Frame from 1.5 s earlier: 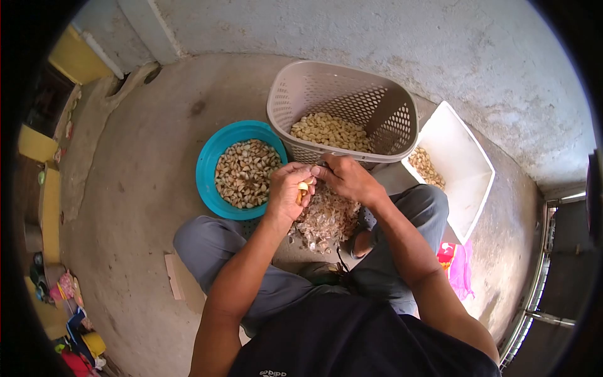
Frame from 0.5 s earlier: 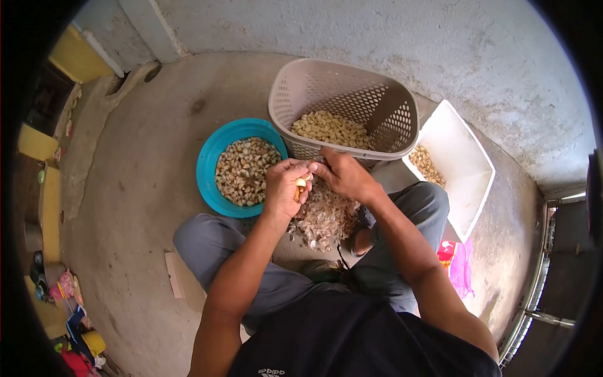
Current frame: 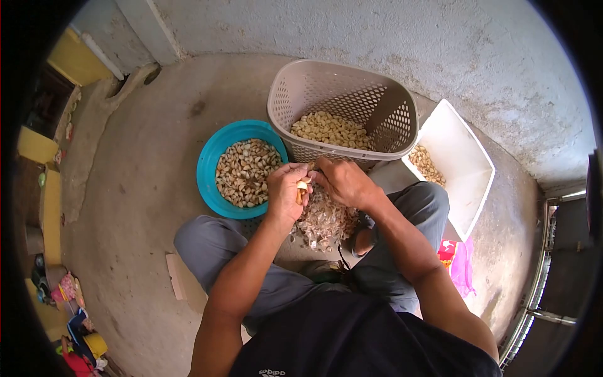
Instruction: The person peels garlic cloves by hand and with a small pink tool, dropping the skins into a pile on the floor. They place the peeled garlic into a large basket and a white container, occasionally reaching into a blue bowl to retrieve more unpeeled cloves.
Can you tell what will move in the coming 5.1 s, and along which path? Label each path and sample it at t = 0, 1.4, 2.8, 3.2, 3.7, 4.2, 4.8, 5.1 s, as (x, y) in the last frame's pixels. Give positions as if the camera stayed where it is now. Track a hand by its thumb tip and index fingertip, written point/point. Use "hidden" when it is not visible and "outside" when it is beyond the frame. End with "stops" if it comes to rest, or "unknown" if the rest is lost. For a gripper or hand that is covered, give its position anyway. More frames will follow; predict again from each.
pink utility knife: hidden (334, 164) (334, 178) (341, 180) (378, 155) (325, 177) (344, 177) (341, 177)
handful of unpeeled garlic cloves: (301, 190) (309, 193) (308, 189) (301, 190) (317, 193) (305, 189) stops
garlic clove: (310, 171) (321, 173) (315, 171) (318, 167) (353, 130) hidden hidden hidden
left hand: (303, 164)/(307, 167) (318, 169)/(323, 172) (312, 167)/(313, 169) (312, 167)/(314, 168) (333, 182)/(329, 184) (309, 160)/(314, 169) (310, 159)/(316, 161) (311, 161)/(315, 163)
right hand: (314, 176)/(324, 172) (327, 171)/(337, 165) (317, 157)/(317, 160) (323, 161)/(321, 162) (363, 134)/(359, 127) (316, 184)/(316, 173) (324, 156)/(326, 163) (322, 158)/(324, 161)

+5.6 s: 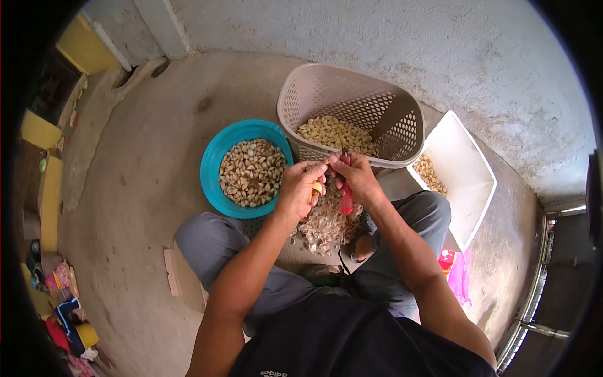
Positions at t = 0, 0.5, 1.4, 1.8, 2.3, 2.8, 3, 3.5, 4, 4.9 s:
pink utility knife: (346, 185) (345, 185) (341, 186) (348, 184) (348, 179) (345, 182) (344, 186) (350, 185) (371, 166) (331, 172)
left hand: (323, 164)/(324, 170) (321, 171)/(322, 172) (322, 168)/(323, 171) (324, 169)/(325, 173) (326, 169)/(326, 172) (324, 172)/(327, 174) (324, 173)/(326, 174) (326, 173)/(328, 175) (334, 178)/(333, 178) (312, 152)/(323, 166)
right hand: (331, 157)/(330, 165) (327, 165)/(331, 174) (326, 160)/(327, 164) (327, 168)/(327, 167) (333, 158)/(332, 158) (330, 162)/(330, 164) (329, 160)/(328, 167) (337, 156)/(332, 163) (355, 150)/(354, 137) (332, 184)/(335, 173)

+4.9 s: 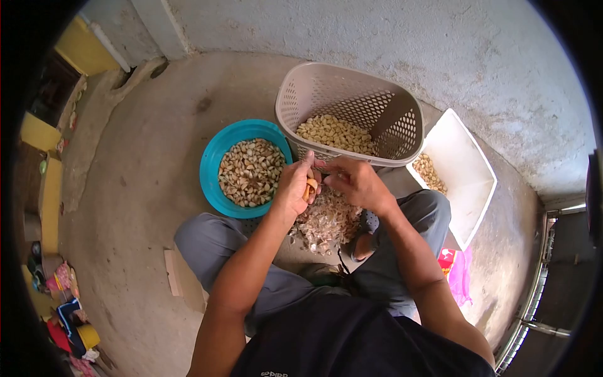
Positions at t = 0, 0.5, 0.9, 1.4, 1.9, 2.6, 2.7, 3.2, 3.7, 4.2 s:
pink utility knife: (330, 172) (346, 184) (338, 166) (340, 157) (332, 165) (334, 174) (335, 176) (327, 175) (331, 175) (337, 175)
garlic clove: hidden hidden hidden (314, 160) (319, 167) (323, 178) (323, 179) (318, 178) (323, 177) (326, 178)
left hand: (310, 151)/(321, 165) (316, 152)/(325, 163) (314, 155)/(320, 162) (309, 155)/(316, 158) (317, 160)/(322, 165) (324, 170)/(326, 173) (323, 172)/(325, 175) (317, 171)/(321, 172) (317, 169)/(323, 175) (322, 173)/(327, 172)
right hand: (331, 183)/(333, 172) (328, 162)/(327, 163) (319, 166)/(320, 150) (334, 161)/(334, 158) (320, 172)/(331, 168) (325, 185)/(339, 178) (324, 187)/(338, 180) (321, 183)/(334, 180) (322, 184)/(330, 177) (330, 187)/(342, 179)

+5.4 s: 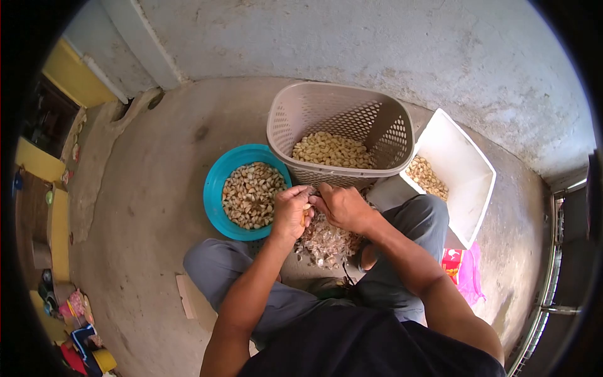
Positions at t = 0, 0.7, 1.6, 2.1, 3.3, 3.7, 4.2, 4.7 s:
pink utility knife: hidden (323, 193) (336, 198) (343, 201) (345, 202) (335, 211) (344, 198) (337, 203)
right hand: (313, 201)/(326, 197) (317, 205)/(330, 194) (313, 214)/(322, 203) (319, 194)/(323, 191) (322, 191)/(323, 188) (323, 191)/(322, 190) (320, 189)/(322, 185) (316, 186)/(312, 184)

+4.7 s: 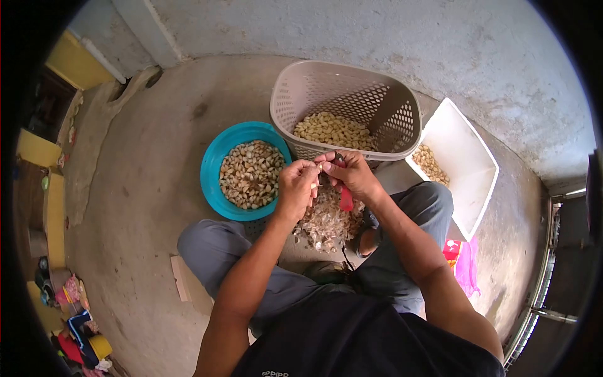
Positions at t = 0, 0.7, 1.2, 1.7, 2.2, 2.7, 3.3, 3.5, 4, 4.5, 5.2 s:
pink utility knife: (343, 184) (347, 186) (340, 169) (347, 180) (339, 168) (347, 190) (353, 186) (354, 182) (341, 169) hidden hidden
garlic clove: (319, 167) (321, 166) (318, 166) (319, 165) (319, 168) (319, 166) (320, 164) (319, 166) (327, 169) (337, 167) hidden
left hand: (316, 168)/(318, 171) (312, 164)/(316, 165) (316, 169)/(320, 170) (313, 166)/(317, 168) (315, 167)/(317, 169) (315, 167)/(318, 168) (310, 162)/(314, 163) (313, 165)/(316, 165) (329, 171)/(328, 172) (322, 171)/(320, 173) (333, 179)/(335, 172)
right hand: (322, 165)/(317, 163) (326, 167)/(321, 166) (324, 168)/(328, 166) (325, 169)/(329, 164) (323, 175)/(325, 165) (321, 166)/(321, 169) (332, 162)/(326, 154) (330, 173)/(324, 153) (336, 176)/(332, 149) (340, 176)/(334, 148) (346, 167)/(340, 154)

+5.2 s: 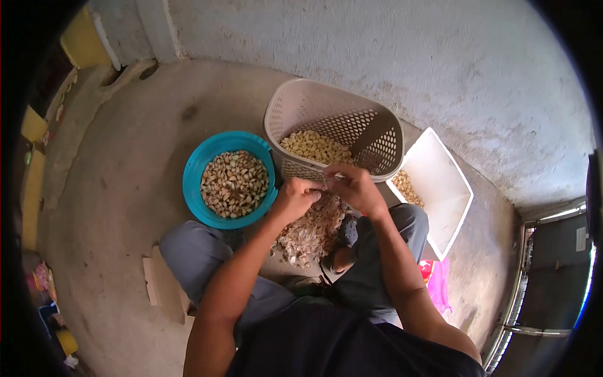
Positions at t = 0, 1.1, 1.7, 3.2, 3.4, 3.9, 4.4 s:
pink utility knife: hidden hidden (340, 213) (332, 255) (329, 258) (326, 239) (328, 242)
handful of unpeeled garlic cloves: hidden (298, 205) (303, 202) (290, 252) (289, 251) (302, 258) (301, 260)
garlic clove: hidden hidden hidden (300, 229) (298, 228) (313, 237) (315, 241)
left hand: (319, 194)/(321, 188) (307, 163)/(317, 174) (307, 166)/(321, 169) (289, 223)/(299, 227) (286, 222)/(297, 227) (302, 226)/(310, 238) (306, 232)/(310, 239)
right hand: (334, 184)/(330, 171) (313, 192)/(312, 183) (324, 177)/(322, 173) (328, 237)/(319, 225) (320, 235)/(308, 228) (316, 248)/(327, 239) (318, 252)/(331, 242)

